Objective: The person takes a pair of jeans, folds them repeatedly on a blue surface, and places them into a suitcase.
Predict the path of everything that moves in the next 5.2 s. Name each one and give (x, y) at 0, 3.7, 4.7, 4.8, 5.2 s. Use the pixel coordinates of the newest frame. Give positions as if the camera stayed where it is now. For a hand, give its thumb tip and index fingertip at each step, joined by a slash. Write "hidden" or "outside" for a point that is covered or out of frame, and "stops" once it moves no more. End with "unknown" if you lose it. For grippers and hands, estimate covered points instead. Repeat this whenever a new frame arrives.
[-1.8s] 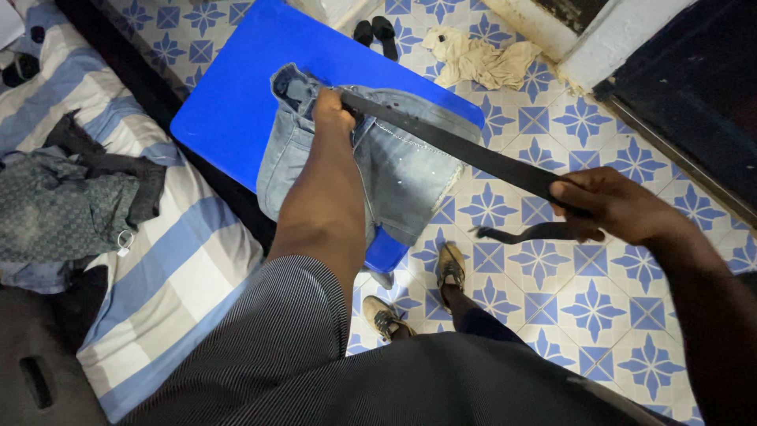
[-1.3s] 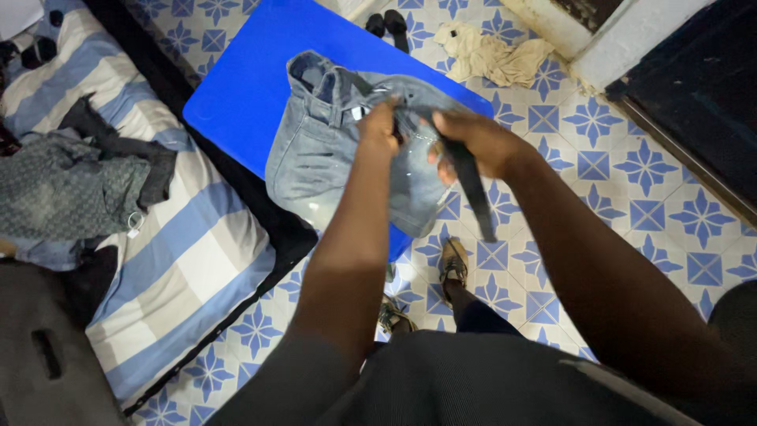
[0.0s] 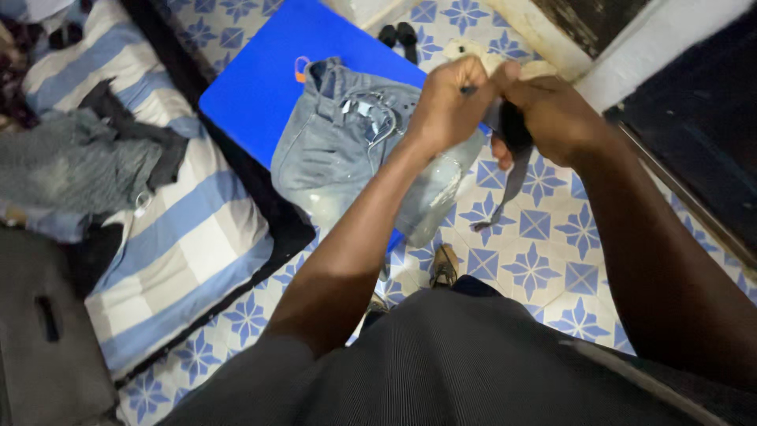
black belt: (512, 133) outside outside outside outside
left hand: (499, 68)/(473, 93) outside outside outside outside
right hand: (504, 79)/(498, 133) outside outside outside outside

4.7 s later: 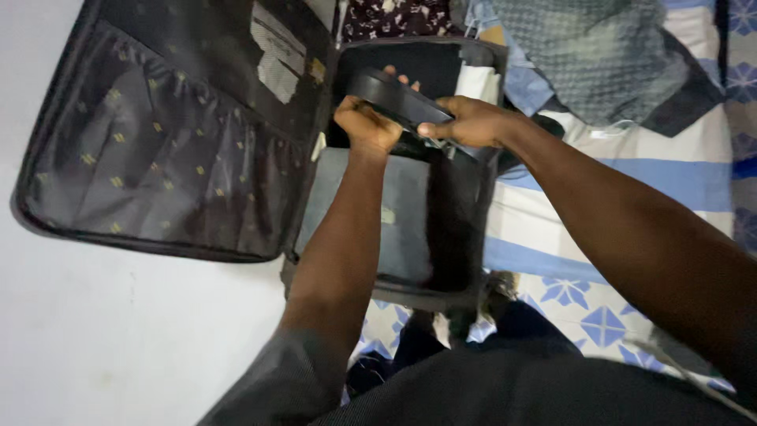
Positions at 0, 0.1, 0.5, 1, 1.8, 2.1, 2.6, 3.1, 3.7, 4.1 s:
black belt: (406, 104) (404, 102) (411, 120) (420, 131) (426, 138) (428, 143) (432, 141) hidden hidden hidden
left hand: (356, 92)/(375, 70) (348, 77)/(374, 58) (400, 132)/(403, 111) (398, 136)/(401, 130) (393, 135)/(388, 135) (392, 132)/(390, 127) (399, 130)/(389, 126) (393, 128)/(389, 125) (746, 293)/outside outside
right hand: (421, 135)/(430, 122) (421, 129)/(435, 111) (419, 137)/(428, 116) (436, 149)/(438, 134) (448, 153)/(458, 151) (451, 155)/(455, 150) (457, 155)/(464, 155) (485, 144)/(471, 145) outside outside

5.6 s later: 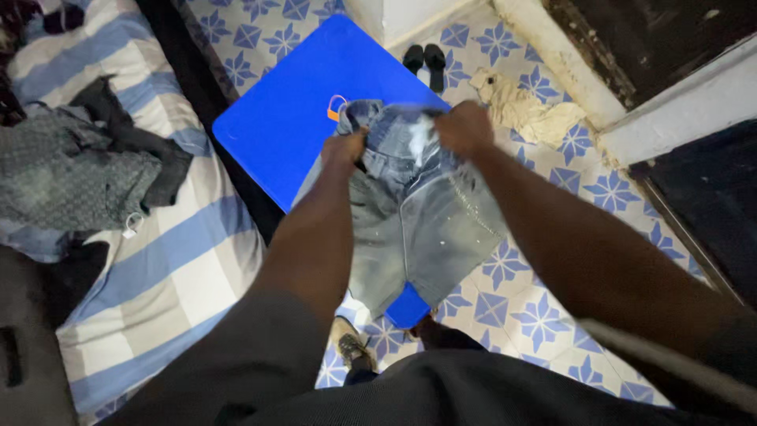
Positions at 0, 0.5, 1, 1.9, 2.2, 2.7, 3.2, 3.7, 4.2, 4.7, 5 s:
faded denim shorts with chain: (402, 201) (413, 204) (425, 201) (424, 178) (424, 179) (426, 186) (430, 185) (421, 182) (430, 187) stops
left hand: (366, 130)/(349, 145) (414, 166)/(418, 145) (376, 146)/(368, 144) (428, 219)/(425, 204) (425, 211)/(420, 201) (430, 200)/(425, 195) (432, 203)/(428, 199) (426, 201)/(426, 194) (433, 212)/(435, 207) (431, 207)/(431, 207) (433, 205)/(432, 205)
right hand: (436, 126)/(443, 132) (490, 133)/(495, 131) (510, 133)/(514, 131) (427, 191)/(432, 185) (432, 191)/(432, 189) (474, 175)/(503, 166) (445, 144)/(464, 121) (436, 184)/(438, 176) (444, 192)/(448, 182) (436, 184)/(441, 173) (443, 141)/(447, 132)

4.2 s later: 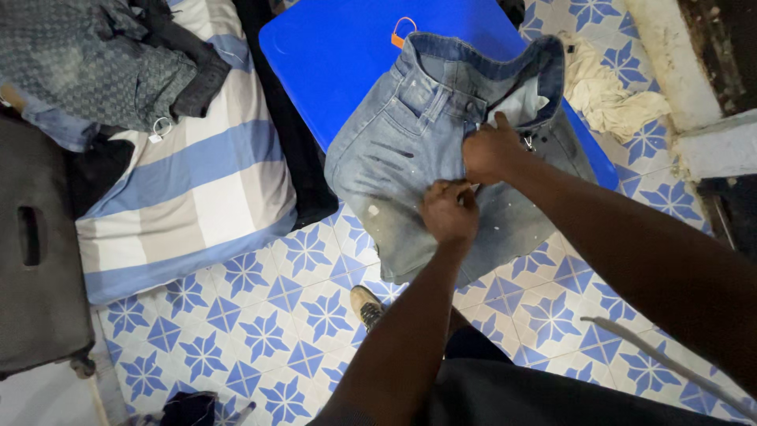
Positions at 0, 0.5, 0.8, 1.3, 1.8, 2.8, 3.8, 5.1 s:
faded denim shorts with chain: (457, 163) (455, 164) (460, 161) (462, 161) (466, 159) (462, 175) (469, 220) outside
left hand: (463, 192)/(466, 186) (462, 186)/(462, 186) (465, 185)/(464, 184) (482, 177)/(469, 166) (481, 169)/(477, 169) (466, 120)/(462, 122) (402, 187)/(397, 147) outside
right hand: (477, 172)/(483, 162) (473, 162)/(480, 152) (488, 116)/(494, 107) (492, 123)/(501, 120) (495, 130)/(502, 119) (549, 109)/(543, 113) (602, 176)/(618, 159) (715, 423)/(742, 416)

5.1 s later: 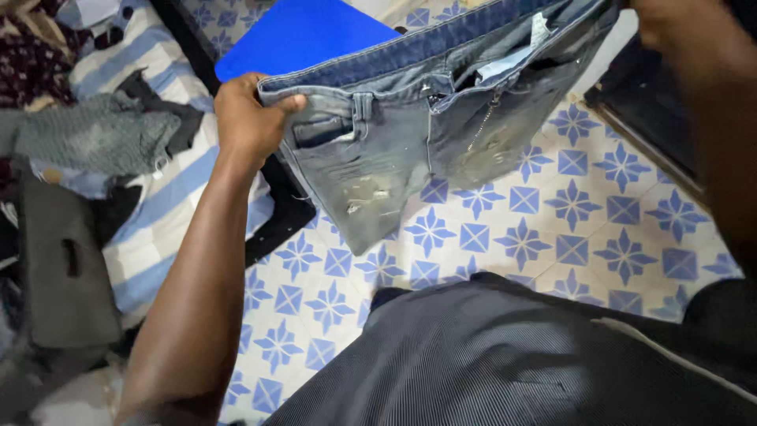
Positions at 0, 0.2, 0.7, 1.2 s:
faded denim shorts with chain: (428, 133) (476, 136) (477, 180) (497, 193)
left hand: (303, 97)/(285, 79) (352, 97)/(334, 94) (375, 135)/(359, 136) (371, 143)/(351, 152)
right hand: (548, 66)/(559, 54) (574, 88)/(583, 75) (596, 101)/(604, 87) (618, 69)/(635, 52)

